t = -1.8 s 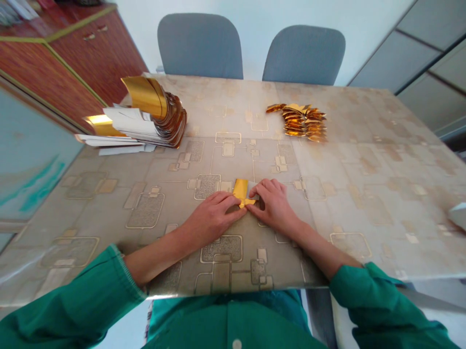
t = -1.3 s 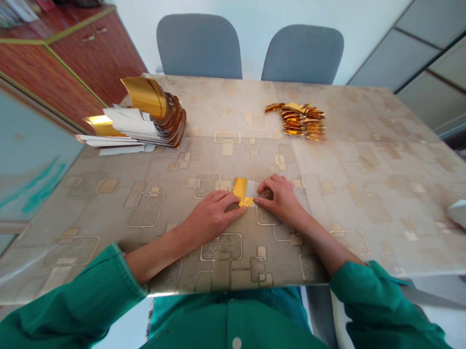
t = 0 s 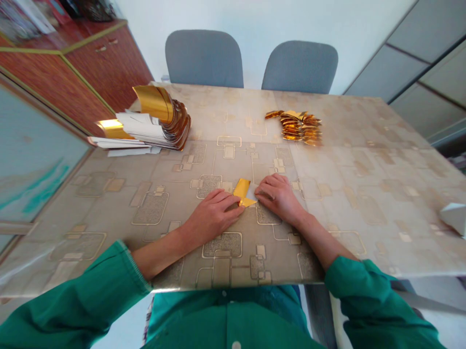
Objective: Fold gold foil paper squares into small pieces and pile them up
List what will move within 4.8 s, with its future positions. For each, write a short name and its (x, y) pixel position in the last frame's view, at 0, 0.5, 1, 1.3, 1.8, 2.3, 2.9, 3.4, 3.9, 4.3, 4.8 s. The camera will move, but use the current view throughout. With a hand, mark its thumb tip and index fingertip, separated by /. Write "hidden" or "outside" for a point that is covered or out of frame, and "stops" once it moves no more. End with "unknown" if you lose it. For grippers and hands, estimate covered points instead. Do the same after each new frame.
left hand: (238, 214)/(243, 210) (241, 221)/(247, 209) (238, 216)/(243, 209) (236, 216)/(243, 210) (225, 203)/(232, 198) (230, 209)/(238, 207) (227, 203)/(233, 196) (239, 214)/(242, 205) (233, 204)/(237, 201) (233, 203)/(238, 201) (239, 220)/(238, 206)
right hand: (256, 195)/(257, 198) (252, 204)/(251, 208) (253, 215)/(245, 211) (253, 219)/(244, 211) (253, 216)/(244, 211) (252, 216)/(241, 208) (249, 215)/(238, 206) (262, 197)/(251, 193) (258, 202)/(247, 193) (249, 212)/(244, 204) (248, 205)/(247, 206)

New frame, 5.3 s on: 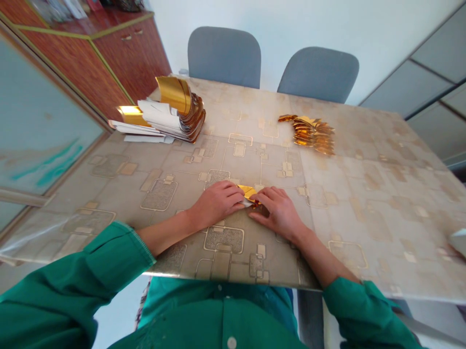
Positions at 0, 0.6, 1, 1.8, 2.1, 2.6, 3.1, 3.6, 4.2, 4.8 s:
left hand: (246, 205)/(242, 203) (242, 204)/(241, 205) (242, 204)/(239, 203) (242, 204)/(245, 204) (237, 207)/(245, 207) (233, 222)/(245, 207) (231, 220)/(244, 207) (228, 221)/(241, 208) (229, 221)/(242, 209) (240, 210)/(243, 209)
right hand: (250, 212)/(250, 201) (251, 209)/(253, 209) (250, 205)/(253, 207) (250, 209)/(246, 207) (254, 216)/(246, 208) (253, 219)/(245, 210) (254, 217)/(246, 212) (258, 216)/(250, 214) (256, 217)/(247, 212) (254, 215)/(245, 210)

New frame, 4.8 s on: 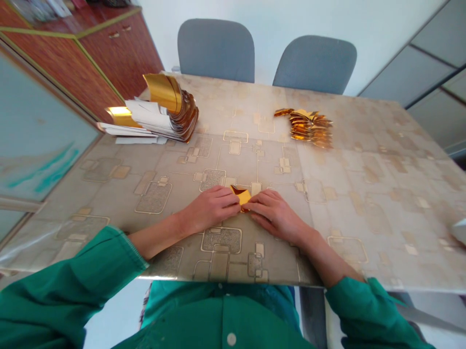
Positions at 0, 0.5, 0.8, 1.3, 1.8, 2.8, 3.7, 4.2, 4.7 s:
left hand: (237, 209)/(240, 208) (237, 204)/(240, 204) (237, 201)/(240, 201) (238, 207)/(245, 206) (238, 210)/(247, 210) stops
right hand: (252, 214)/(242, 209) (258, 211)/(246, 198) (257, 213)/(246, 198) (252, 211)/(248, 209) (253, 206)/(249, 206) (251, 200)/(253, 202) (253, 210)/(247, 207) (261, 207)/(254, 205) (251, 202)/(257, 200)

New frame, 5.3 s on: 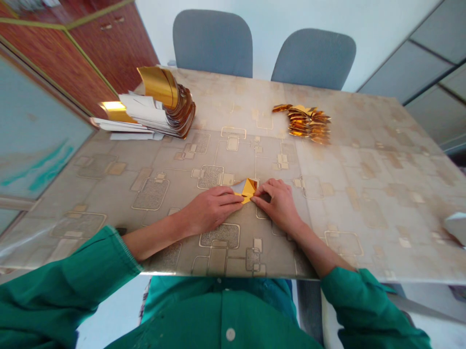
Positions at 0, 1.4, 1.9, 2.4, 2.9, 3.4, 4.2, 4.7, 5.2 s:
left hand: (234, 210)/(245, 208) (241, 212)/(246, 203) (235, 200)/(240, 198) (237, 194)/(236, 194) (238, 196)/(236, 196) (235, 186)/(235, 187) (236, 189)/(236, 188) (236, 194)/(242, 194) (238, 198)/(246, 197)
right hand: (253, 196)/(257, 198) (249, 199)/(250, 196) (251, 198)/(246, 196) (250, 191)/(249, 192) (250, 193)/(250, 193) (250, 184)/(248, 183) (248, 185)/(249, 185) (249, 185)/(250, 187) (249, 188)/(250, 190)

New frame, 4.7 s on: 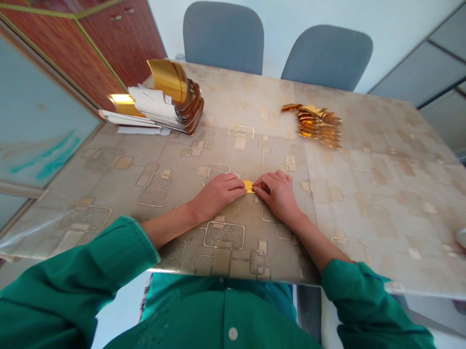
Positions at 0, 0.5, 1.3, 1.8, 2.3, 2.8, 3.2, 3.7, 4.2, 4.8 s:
left hand: (242, 194)/(247, 194) (244, 198)/(251, 198) (233, 197)/(237, 199) (245, 191)/(236, 193) (241, 191)/(237, 187) (239, 192)/(240, 189) (241, 187)/(239, 190) (245, 191)/(244, 193) (248, 191)/(246, 193) (241, 186)/(244, 182)
right hand: (256, 186)/(256, 188) (255, 189)/(256, 190) (260, 187)/(260, 193) (252, 189)/(259, 192) (255, 189)/(259, 192) (261, 190)/(259, 187) (253, 195)/(252, 188) (255, 191)/(250, 192) (254, 192)/(250, 193) (258, 189)/(255, 191)

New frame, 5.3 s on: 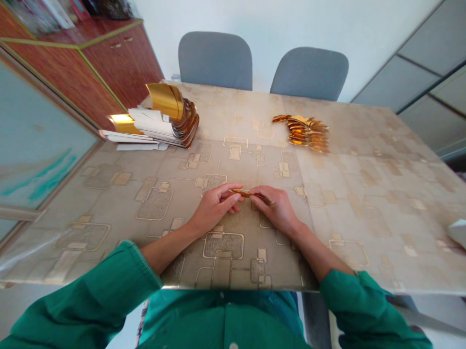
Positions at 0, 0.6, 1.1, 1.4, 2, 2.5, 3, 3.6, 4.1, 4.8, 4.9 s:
gold foil paper piece: (245, 193) (242, 194) (245, 193) (245, 193) (246, 190) (246, 188) (247, 187) (249, 184) (250, 186) (250, 188) (250, 190)
left hand: (241, 196)/(242, 187) (238, 193)/(241, 190) (240, 198)/(245, 190) (241, 199)/(246, 189) (242, 197)/(247, 188) (241, 192)/(245, 184) (242, 190)/(247, 186) (247, 187)/(249, 179) (246, 190)/(248, 182) (243, 192)/(246, 187) (243, 194)/(247, 190)
right hand: (252, 197)/(247, 197) (249, 199)/(244, 195) (250, 197)/(245, 190) (251, 196)/(245, 188) (250, 192)/(246, 190) (253, 193)/(247, 188) (251, 190)/(251, 188) (259, 189)/(257, 190) (259, 190)/(257, 190) stops

